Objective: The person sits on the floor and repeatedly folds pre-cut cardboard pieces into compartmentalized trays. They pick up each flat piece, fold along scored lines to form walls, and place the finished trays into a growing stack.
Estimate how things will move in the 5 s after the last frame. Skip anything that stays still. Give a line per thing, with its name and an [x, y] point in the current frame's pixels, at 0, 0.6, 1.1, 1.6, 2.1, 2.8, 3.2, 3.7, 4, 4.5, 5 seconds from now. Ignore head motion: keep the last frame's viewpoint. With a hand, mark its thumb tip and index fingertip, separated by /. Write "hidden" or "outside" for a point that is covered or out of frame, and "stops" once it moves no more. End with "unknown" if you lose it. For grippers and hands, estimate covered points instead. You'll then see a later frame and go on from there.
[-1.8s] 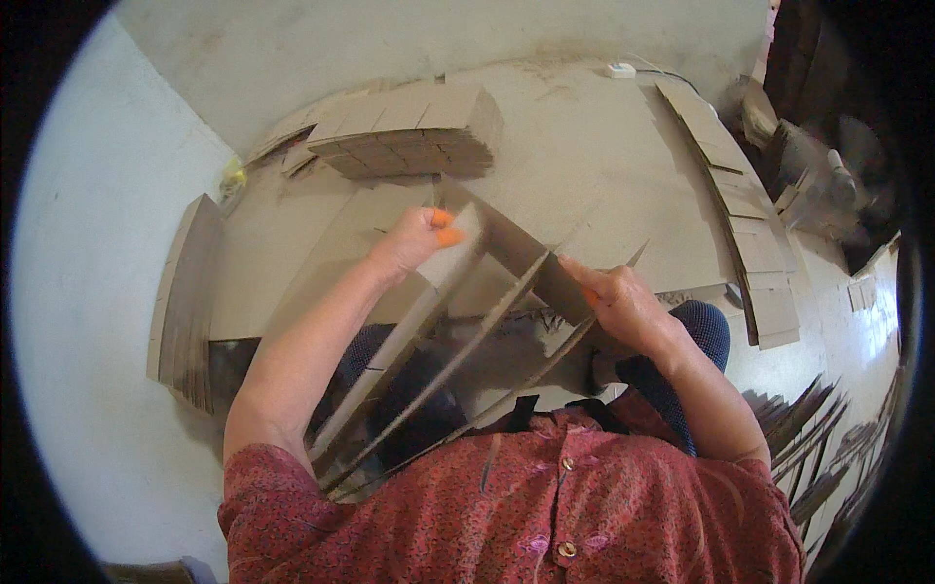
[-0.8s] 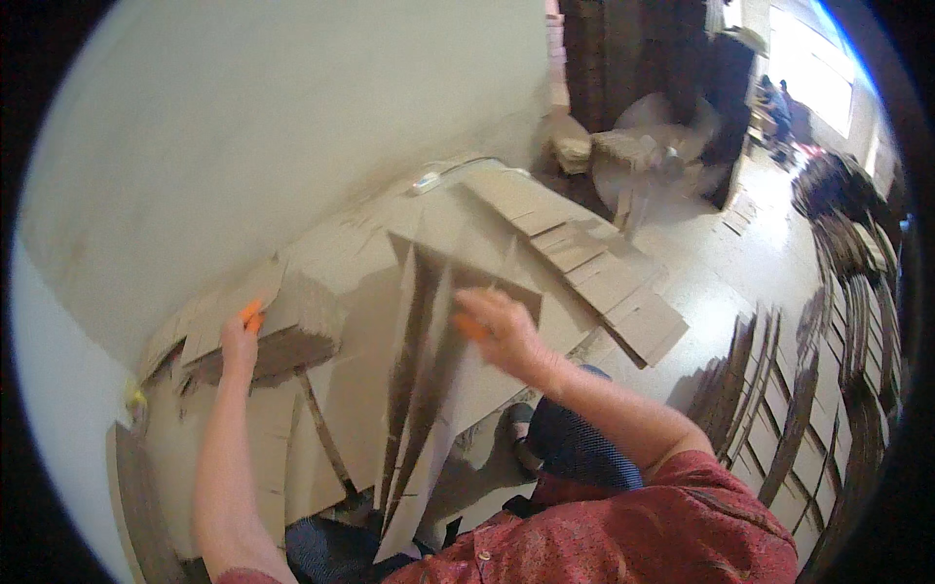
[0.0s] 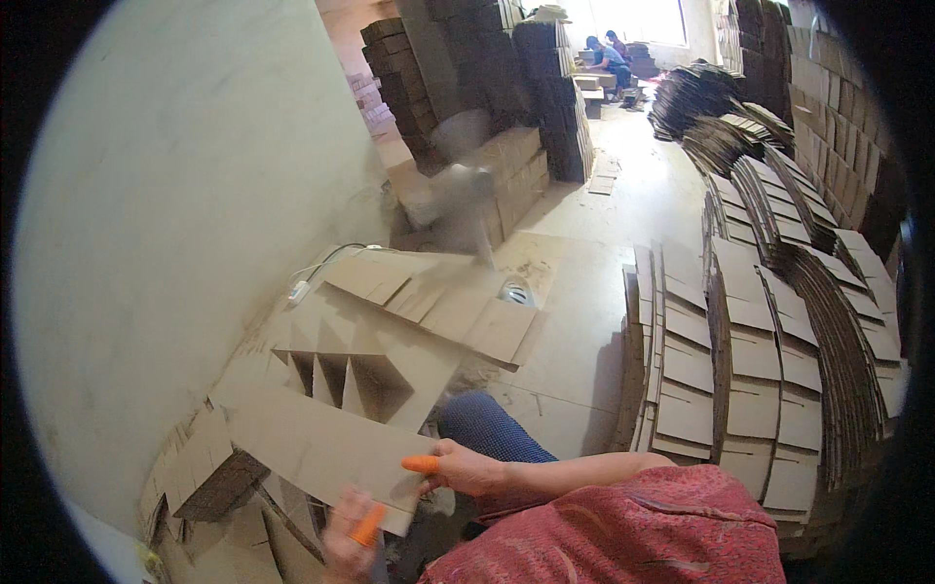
cardboard divider grid: [339, 391] [329, 460] [322, 467] [322, 480] [319, 468] [320, 455] [339, 454] [334, 463] [336, 458] [312, 451] [316, 512]
short slotted cardboard strip: [321, 445] [325, 363] [290, 375] [295, 406] [314, 419] [311, 423] [320, 420] [327, 424] [333, 435] [311, 421] [304, 423]
short slotted cardboard strip: hidden [192, 458] [192, 458] [192, 458] [192, 458] [192, 458] [192, 458] [192, 458] [192, 458] [189, 460] [266, 434]
left hand: [338, 524]/[348, 499] outside/[297, 582] [307, 521]/[307, 514] [288, 566]/[285, 560] [283, 564]/[276, 556] [366, 459]/[353, 450] [329, 460]/[316, 457] [288, 455]/[277, 458] [288, 464]/[281, 471] [216, 460]/[204, 453] [304, 479]/[297, 455]
right hand: [405, 463]/[391, 464] [445, 386]/[429, 376] [381, 375]/[376, 369] [379, 383]/[374, 378] [387, 401]/[386, 398] [389, 414]/[383, 409] [406, 418]/[400, 415] [410, 415]/[407, 415] [404, 420]/[400, 417] [375, 404]/[370, 395] [325, 406]/[319, 407]

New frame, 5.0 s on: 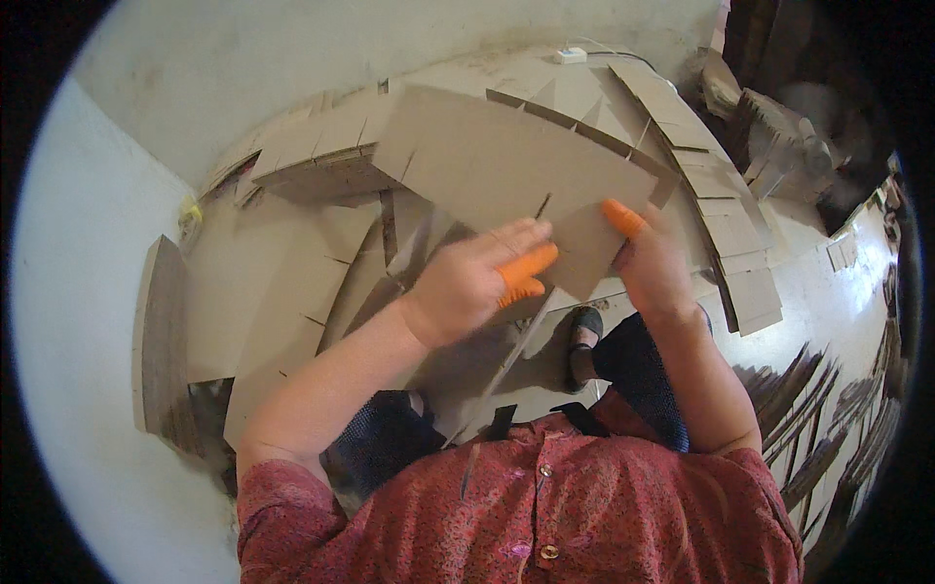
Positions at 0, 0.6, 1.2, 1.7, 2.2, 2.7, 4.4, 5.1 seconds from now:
cardboard divider grid: [489, 314] [489, 314] [514, 234] [523, 232] [533, 231] [530, 198] [505, 224] [505, 224]
short slotted cardboard strip: [543, 192] [550, 192] [550, 192] [550, 192] [567, 191] [571, 158] [560, 170] [560, 170]
short slotted cardboard strip: [511, 175] [511, 212] [495, 233] [511, 237] [517, 249] [528, 211] hidden [524, 220]
short slotted cardboard strip: [321, 137] [321, 137] [321, 137] [321, 137] [321, 137] [333, 135] [435, 228] [473, 271]
left hand: [508, 262]/[533, 232] [396, 162]/[390, 151] [465, 269]/[448, 255] [478, 270]/[488, 229] [412, 197]/[399, 177] [381, 143]/[376, 126] [353, 183]/[336, 153] [387, 242]/[387, 234]
right hand: [615, 209]/[597, 198] [632, 298]/[625, 287] [601, 294]/[594, 282] [610, 301]/[609, 272] [614, 299]/[598, 262] [613, 252]/[604, 217] [589, 309]/[583, 295] [569, 323]/[562, 314]

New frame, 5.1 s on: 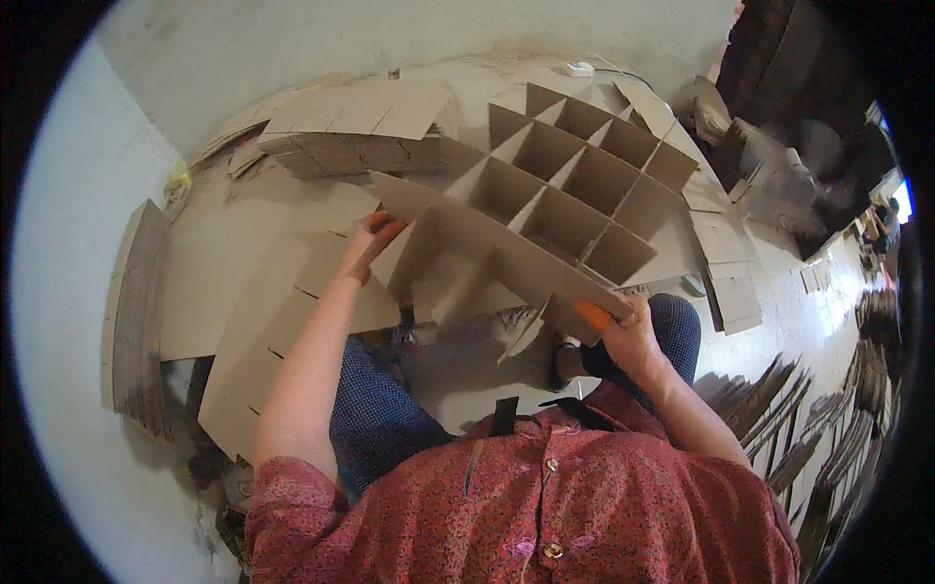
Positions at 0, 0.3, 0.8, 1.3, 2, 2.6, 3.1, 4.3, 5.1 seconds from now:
cardboard divider grid: [533, 204] [533, 204] [543, 212] [540, 210] [687, 133] [688, 186] [680, 190] [695, 201] [695, 201]
short slotted cardboard strip: [358, 109] [358, 109] [358, 109] [358, 109] [358, 109] [358, 109] [356, 107] [438, 190] [462, 245]
long slotted cardboard strip: hidden hidden hidden [297, 296] [297, 296] [297, 296] hidden [388, 394] [456, 373]
left hand: [399, 222]/[397, 215] [360, 250]/[355, 236] [496, 340]/[490, 333] [379, 274]/[359, 253] [534, 369]/[536, 349] [507, 348]/[512, 329] [393, 149]/[389, 119] [428, 296]/[422, 294] [316, 280]/[305, 279]
right hand: [583, 308]/[577, 299] [590, 301]/[584, 291] [584, 293]/[578, 282] [623, 259]/[653, 222] [696, 235]/[697, 187] [692, 243]/[692, 227] [682, 253]/[695, 213] [543, 276]/[536, 265] [512, 266]/[514, 247]

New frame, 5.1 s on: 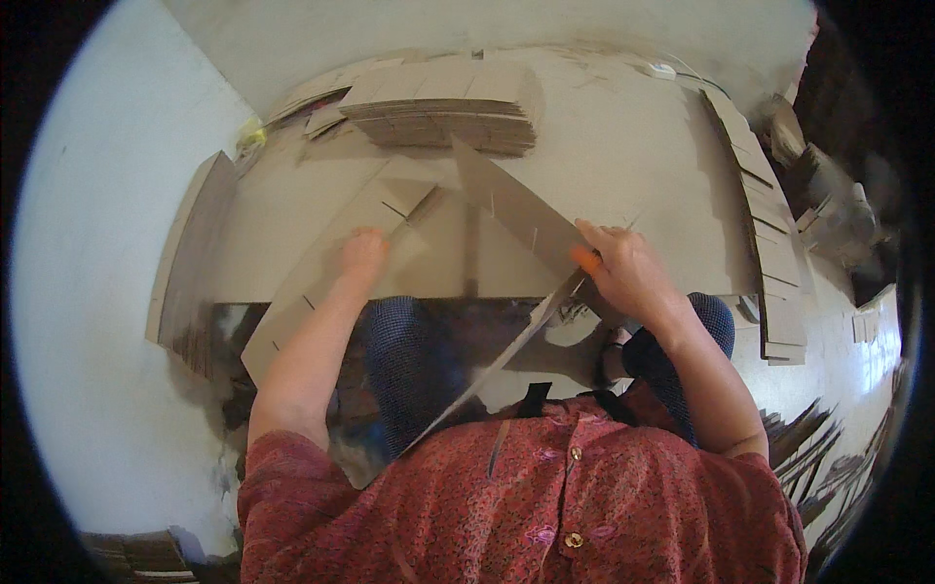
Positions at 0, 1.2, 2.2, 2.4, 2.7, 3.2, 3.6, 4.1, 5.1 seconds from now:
short slotted cardboard strip: [533, 226] [510, 182] [541, 219] [553, 221] [574, 237] [652, 189] [659, 157] [735, 206] hidden
long slotted cardboard strip: [511, 350] [494, 378] [510, 379] [511, 367] [523, 370] [583, 311] [608, 275] [589, 289] [589, 289]
long slotted cardboard strip: [329, 270] [389, 342] [486, 342] [490, 336] [505, 335] [576, 268] [598, 233] [605, 258] [605, 258]
long slotted cardboard strip: hidden [358, 232] [356, 295] [404, 313] [444, 297] [545, 241] [567, 211] [525, 273] [526, 237]
short slotted cardboard strip: [431, 83] [431, 83] [431, 83] [431, 83] [431, 83] [431, 83] [432, 81] [622, 130] [680, 186]
left hand: [383, 245]/[372, 244] [468, 230]/[459, 230] [405, 199]/[390, 208] [481, 209]/[460, 217] [507, 200]/[499, 203] [488, 115]/[476, 84] [471, 94]/[469, 91] [598, 204]/[621, 179] [511, 223]/[515, 206]
right hand: [579, 254]/[583, 235] [610, 266]/[592, 231] [627, 286]/[603, 240] [625, 280]/[603, 238] [642, 277]/[618, 241] [688, 203]/[676, 183] [686, 171]/[691, 149] [700, 188]/[680, 176] [750, 279]/[746, 266]

